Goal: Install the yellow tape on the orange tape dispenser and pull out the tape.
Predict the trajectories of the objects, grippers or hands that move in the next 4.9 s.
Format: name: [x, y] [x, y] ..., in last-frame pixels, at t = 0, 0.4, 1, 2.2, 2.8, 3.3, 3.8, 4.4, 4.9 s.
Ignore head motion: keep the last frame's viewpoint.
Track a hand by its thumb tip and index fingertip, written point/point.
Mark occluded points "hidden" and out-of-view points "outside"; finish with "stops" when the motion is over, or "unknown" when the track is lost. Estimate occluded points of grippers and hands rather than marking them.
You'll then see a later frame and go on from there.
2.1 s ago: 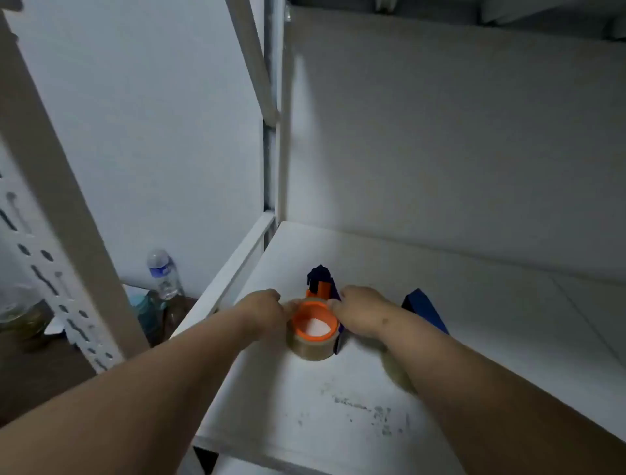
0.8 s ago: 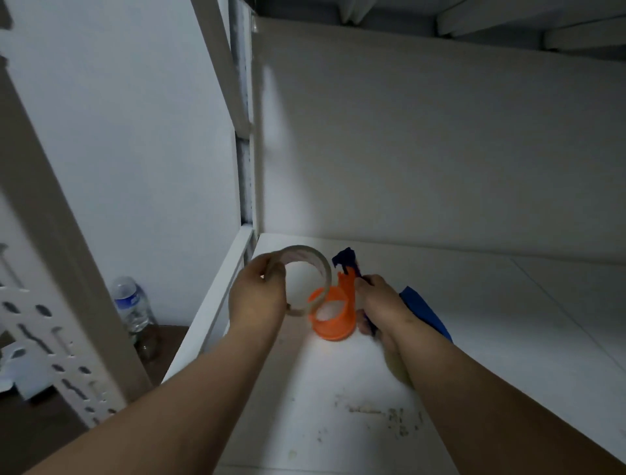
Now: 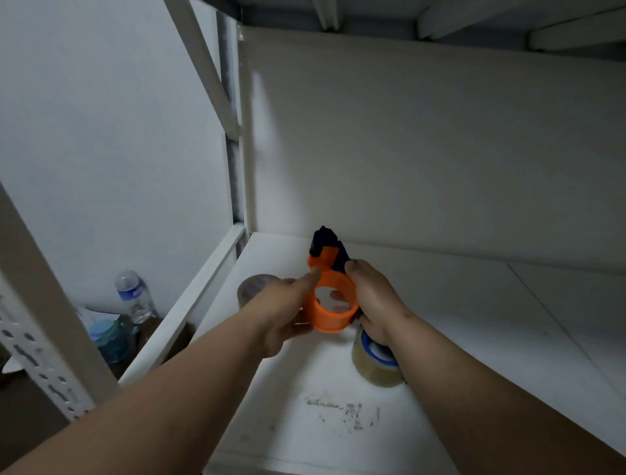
orange and navy tape dispenser: [330, 281] [371, 307] [625, 394] outside outside outside outside outside [504, 334]
thick yellow tape roll: hidden outside outside outside outside outside outside outside [471, 393]
left hand: [318, 268]/[318, 289] [339, 287]/[347, 305] [606, 373]/[595, 370] outside outside outside outside outside/[620, 361] [454, 341]/[457, 350]
right hand: [348, 262]/[337, 263] [406, 294]/[390, 288] outside outside outside outside outside outside [498, 425]/[515, 441]

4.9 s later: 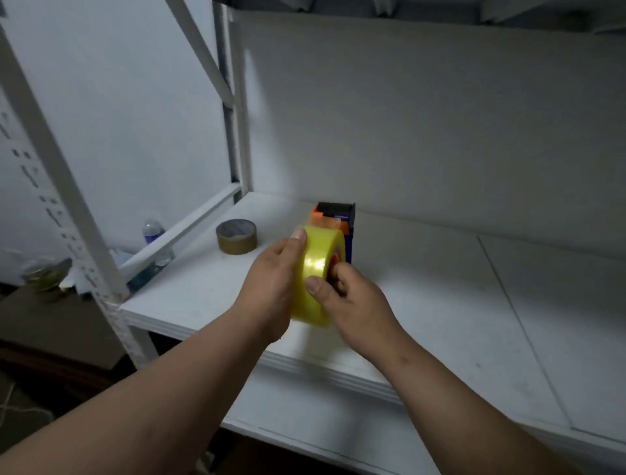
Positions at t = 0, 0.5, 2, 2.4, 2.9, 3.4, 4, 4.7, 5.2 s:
orange and navy tape dispenser: [333, 227] [214, 227] [199, 219] [211, 218] [214, 217] [210, 216] [212, 215] [211, 215] [202, 213]
thick yellow tape roll: [317, 274] [176, 268] [136, 237] [162, 241] [170, 244] [161, 244] [163, 242] [161, 242] [149, 236]
left hand: [300, 231]/[318, 249] [200, 254]/[208, 246] [178, 236]/[190, 228] [196, 238]/[201, 227] [201, 240]/[204, 224] [199, 237]/[203, 212] [199, 226]/[195, 226] stops
right hand: [305, 277]/[316, 288] [190, 277]/[201, 282] [223, 225]/[211, 215] [220, 225]/[220, 241] [224, 231]/[223, 228] [219, 228]/[217, 230] [220, 230]/[221, 229] [224, 223]/[241, 222] [210, 214]/[218, 209]

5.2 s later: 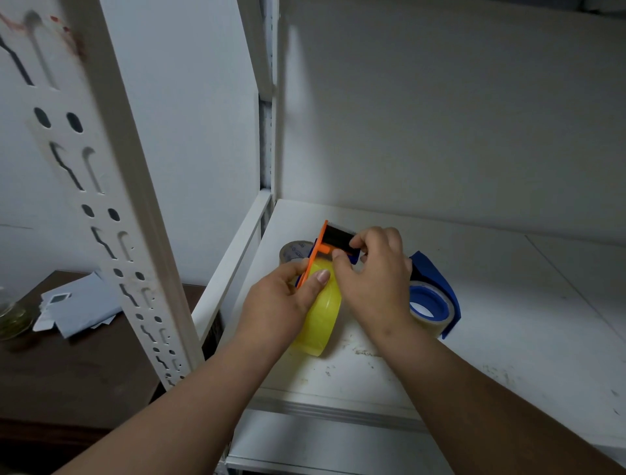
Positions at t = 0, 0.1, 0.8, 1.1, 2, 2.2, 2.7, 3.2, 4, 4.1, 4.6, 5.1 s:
orange and navy tape dispenser: [327, 251] [328, 251] [319, 248] [320, 250] [326, 262] [326, 261] [325, 259] [327, 259] [344, 264] [346, 264] [346, 259] [345, 258]
thick yellow tape roll: [319, 309] [321, 309] [317, 305] [316, 314] [316, 321] [317, 321] [316, 319] [316, 320] [330, 325] [332, 325] [331, 324] [336, 321]
left hand: [326, 268]/[322, 270] [327, 270]/[324, 273] [309, 260]/[309, 267] [300, 261]/[306, 286] [297, 266]/[307, 276] [299, 265]/[310, 278] [298, 259]/[312, 272] [298, 263]/[317, 272] [316, 265]/[328, 274] [318, 264]/[328, 274] [319, 260]/[325, 275] [326, 259]/[325, 286]
right hand: [335, 251]/[349, 246] [338, 252]/[348, 245] [339, 261]/[344, 272] [321, 256]/[331, 259] [354, 276]/[341, 280] [355, 272]/[343, 277] [351, 272]/[346, 272] [346, 269]/[340, 271] [352, 274]/[350, 279] [356, 274]/[351, 281] [347, 264]/[349, 275] [348, 251]/[361, 248]

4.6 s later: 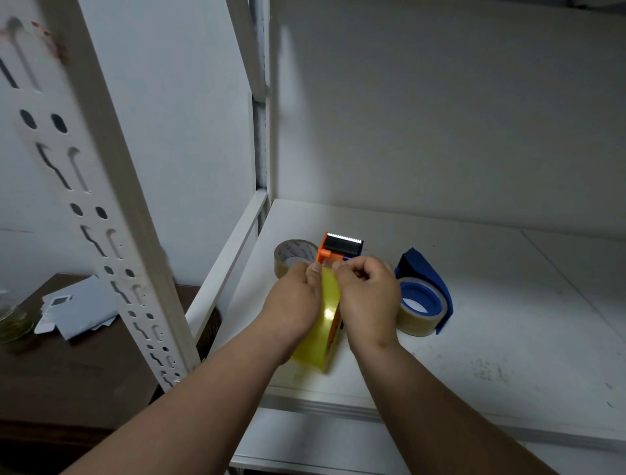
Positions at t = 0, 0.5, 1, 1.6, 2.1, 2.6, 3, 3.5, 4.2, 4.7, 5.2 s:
orange and navy tape dispenser: [337, 255] [336, 254] [332, 255] [334, 253] [336, 256] [339, 262] [347, 267] [346, 267] [356, 267] stops
left hand: [311, 257]/[318, 271] [317, 255]/[317, 282] [317, 259]/[319, 276] [321, 256]/[319, 283] [322, 259]/[322, 289] [338, 269]/[326, 285] [332, 261]/[321, 281] [352, 261]/[347, 278] [353, 261]/[341, 277] [338, 255]/[337, 276] [361, 273]/[340, 279]
right hand: [338, 259]/[339, 270] [338, 246]/[351, 243] [342, 247]/[356, 266] [351, 248]/[356, 251] [341, 242]/[355, 246] [351, 249]/[356, 248] [357, 249]/[360, 248] [357, 249]/[357, 249] [360, 250]/[360, 246] [353, 239]/[357, 239] [344, 245]/[356, 243]

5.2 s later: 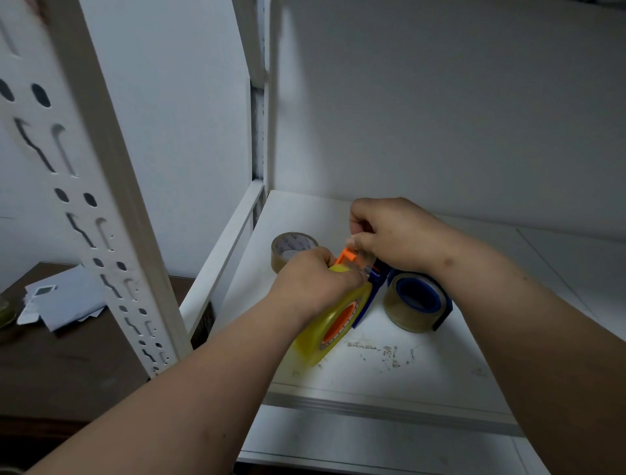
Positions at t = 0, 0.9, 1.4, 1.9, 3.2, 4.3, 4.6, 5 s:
orange and navy tape dispenser: [357, 267] [355, 263] [354, 262] [364, 262] [348, 267] [335, 275] [330, 280] [325, 284]
thick yellow tape roll: [333, 319] [334, 317] [335, 318] [340, 317] [326, 318] [320, 325] [319, 327] [316, 330]
left hand: [364, 269]/[341, 275] [364, 257]/[336, 274] [363, 264]/[335, 274] [375, 272]/[345, 273] [339, 297]/[335, 283] [324, 296]/[324, 286] [324, 302]/[319, 288] [316, 308]/[316, 291]
right hand: [346, 240]/[360, 238] [365, 245]/[351, 236] [367, 245]/[355, 232] [385, 255]/[379, 240] [368, 202]/[375, 205] [381, 203]/[383, 208] [366, 233]/[368, 237] [345, 257]/[348, 262]

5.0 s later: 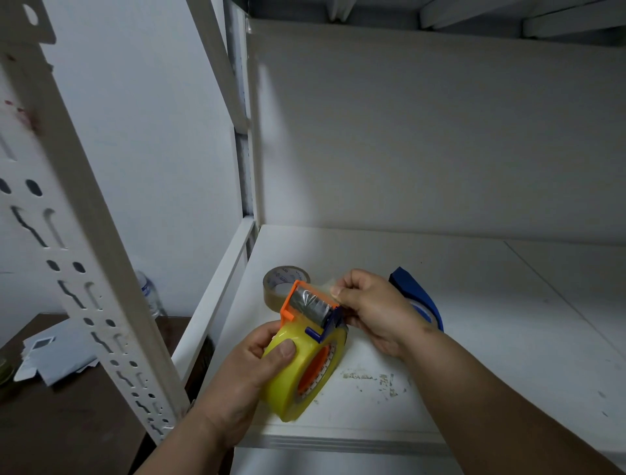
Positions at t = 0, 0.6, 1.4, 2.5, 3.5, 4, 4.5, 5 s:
orange and navy tape dispenser: [311, 319] [297, 342] [290, 335] [295, 324] [306, 287] [333, 277] [332, 278] [320, 269]
thick yellow tape roll: [305, 366] [295, 378] [288, 371] [294, 358] [311, 339] [329, 314] [332, 311] [317, 294]
left hand: [301, 345]/[305, 326] [281, 373]/[292, 338] [289, 356]/[289, 326] [287, 344]/[288, 320] [293, 293]/[307, 302] [311, 286]/[308, 281] [310, 287]/[304, 280] [307, 284]/[301, 269]
right hand: [331, 289]/[334, 294] [314, 309]/[315, 313] [312, 310]/[284, 293] [336, 281]/[302, 277] [316, 295]/[315, 284] [344, 300]/[356, 293] [348, 299]/[361, 292] [352, 259]/[355, 251]

